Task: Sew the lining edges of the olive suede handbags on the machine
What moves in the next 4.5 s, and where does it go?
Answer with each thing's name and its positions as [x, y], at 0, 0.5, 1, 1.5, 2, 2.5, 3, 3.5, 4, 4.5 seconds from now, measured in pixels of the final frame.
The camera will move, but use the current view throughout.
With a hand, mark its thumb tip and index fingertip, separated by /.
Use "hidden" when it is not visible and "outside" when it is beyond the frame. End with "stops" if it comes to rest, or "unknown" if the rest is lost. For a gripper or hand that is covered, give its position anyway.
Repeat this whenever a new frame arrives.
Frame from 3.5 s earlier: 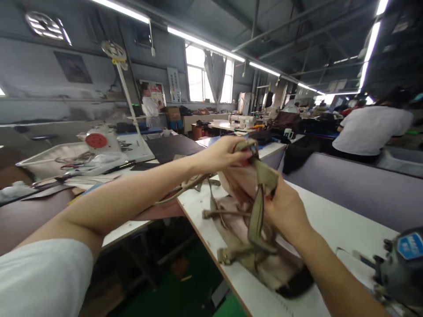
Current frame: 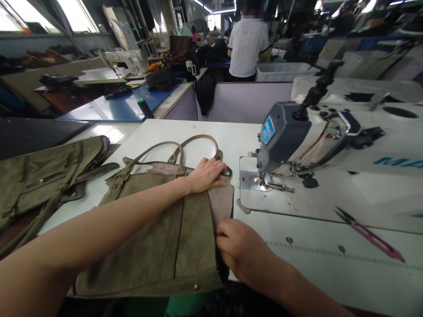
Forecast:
olive suede handbag with beige lining: [159, 231] [163, 233] [167, 233] [165, 235] [165, 237] [199, 193] [205, 215] [205, 212] [204, 200] [200, 228]
left hand: [228, 186]/[225, 174] [229, 188]/[226, 178] [235, 185]/[225, 182] [234, 188]/[225, 180] [231, 188]/[227, 183] [251, 166]/[251, 163] [256, 174]/[254, 171] [254, 172]/[254, 170] [232, 185]/[244, 189] [220, 315]/[231, 314]
right hand: [221, 246]/[220, 256] [235, 253]/[220, 250] [234, 261]/[221, 255] [230, 272]/[219, 261] [231, 276]/[220, 278] [260, 230]/[254, 237] [270, 246]/[255, 248] [265, 240]/[252, 236] [267, 246]/[249, 241] [273, 257]/[252, 243]

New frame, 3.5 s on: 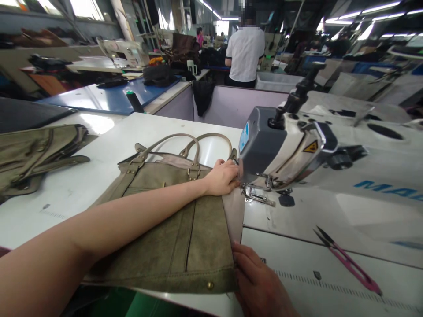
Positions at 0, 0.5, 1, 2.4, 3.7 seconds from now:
olive suede handbag with beige lining: [173, 222] [173, 208] [157, 244] [164, 262] [158, 257]
left hand: [236, 180]/[236, 178] [209, 194]/[221, 199] outside outside/[224, 302] [201, 233]/[224, 226]
right hand: [233, 261]/[220, 255] [234, 268]/[216, 260] [237, 284]/[216, 265] outside outside

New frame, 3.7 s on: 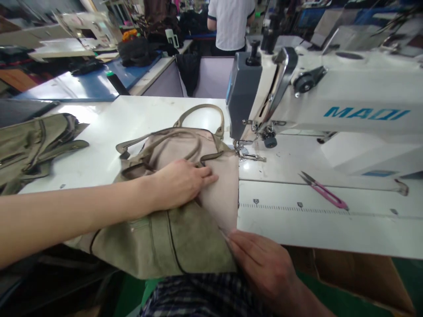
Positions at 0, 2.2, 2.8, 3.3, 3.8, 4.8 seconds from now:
olive suede handbag with beige lining: [169, 203] [182, 141] [179, 192] [174, 174] [173, 177] [172, 173]
left hand: [201, 186]/[220, 180] [214, 145]/[191, 148] [214, 207]/[211, 191] [205, 205]/[199, 207] [207, 173]/[222, 161] [211, 182]/[231, 176]
right hand: [243, 257]/[227, 245] [242, 167]/[232, 164] [235, 199]/[224, 198] [240, 211]/[222, 208] [234, 191]/[225, 183] [227, 220]/[212, 212]

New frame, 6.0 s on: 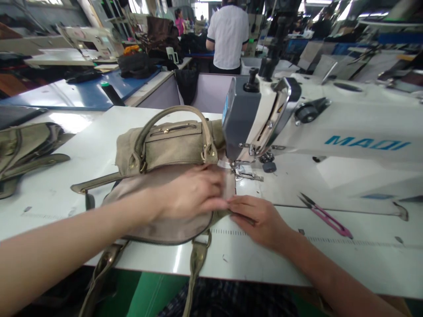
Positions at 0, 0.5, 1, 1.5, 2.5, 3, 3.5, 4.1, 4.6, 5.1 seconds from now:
olive suede handbag with beige lining: [172, 180] [171, 187] [174, 181] [177, 161] [158, 158] [119, 165] [85, 225] [105, 232] [74, 225] [105, 218]
left hand: [223, 210]/[222, 201] [191, 229]/[216, 214] [205, 221]/[221, 217] [209, 191]/[222, 188] unknown
right hand: [233, 212]/[225, 209] [237, 224]/[227, 223] [241, 233]/[225, 222] [237, 200]/[226, 191] [201, 229]/[199, 208] [185, 155]/[171, 144] [218, 224]/[225, 195] [192, 279]/[169, 284] [139, 264]/[119, 239] unknown

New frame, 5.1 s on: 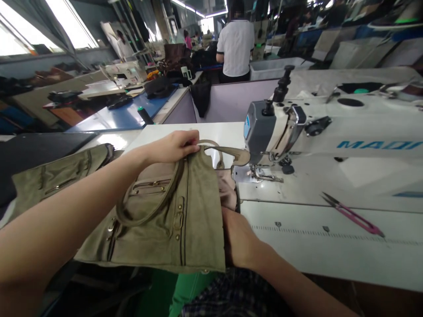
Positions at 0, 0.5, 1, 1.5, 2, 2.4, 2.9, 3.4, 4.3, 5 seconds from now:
olive suede handbag with beige lining: [165, 211] [178, 223] [176, 218] [175, 219] [171, 219] [173, 220] [190, 201] [192, 198] [198, 186] [191, 192]
left hand: [199, 148]/[195, 151] [210, 170]/[210, 170] [235, 192]/[232, 181] [234, 188]/[231, 178] [233, 182]/[223, 176] [233, 181]/[228, 175] [245, 170]/[241, 165] [246, 169]/[244, 164] [232, 160]/[241, 156] [205, 169]/[208, 171]

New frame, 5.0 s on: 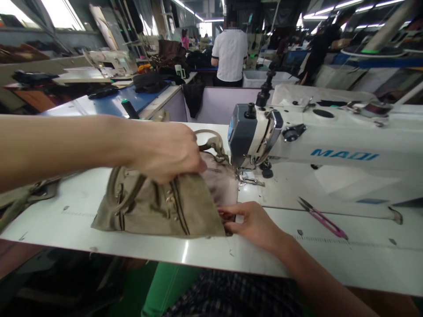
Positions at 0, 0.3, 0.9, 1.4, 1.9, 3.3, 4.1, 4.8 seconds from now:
olive suede handbag with beige lining: [169, 192] [153, 235] [155, 243] [152, 247] [159, 243] [173, 188] [173, 212] [179, 218]
right hand: [226, 226]/[214, 216] [226, 251]/[210, 241] [227, 267]/[215, 262] [232, 281]/[218, 260] [243, 269]/[227, 261] [245, 202]/[229, 195] [243, 247]/[231, 250] [235, 258]/[223, 262]

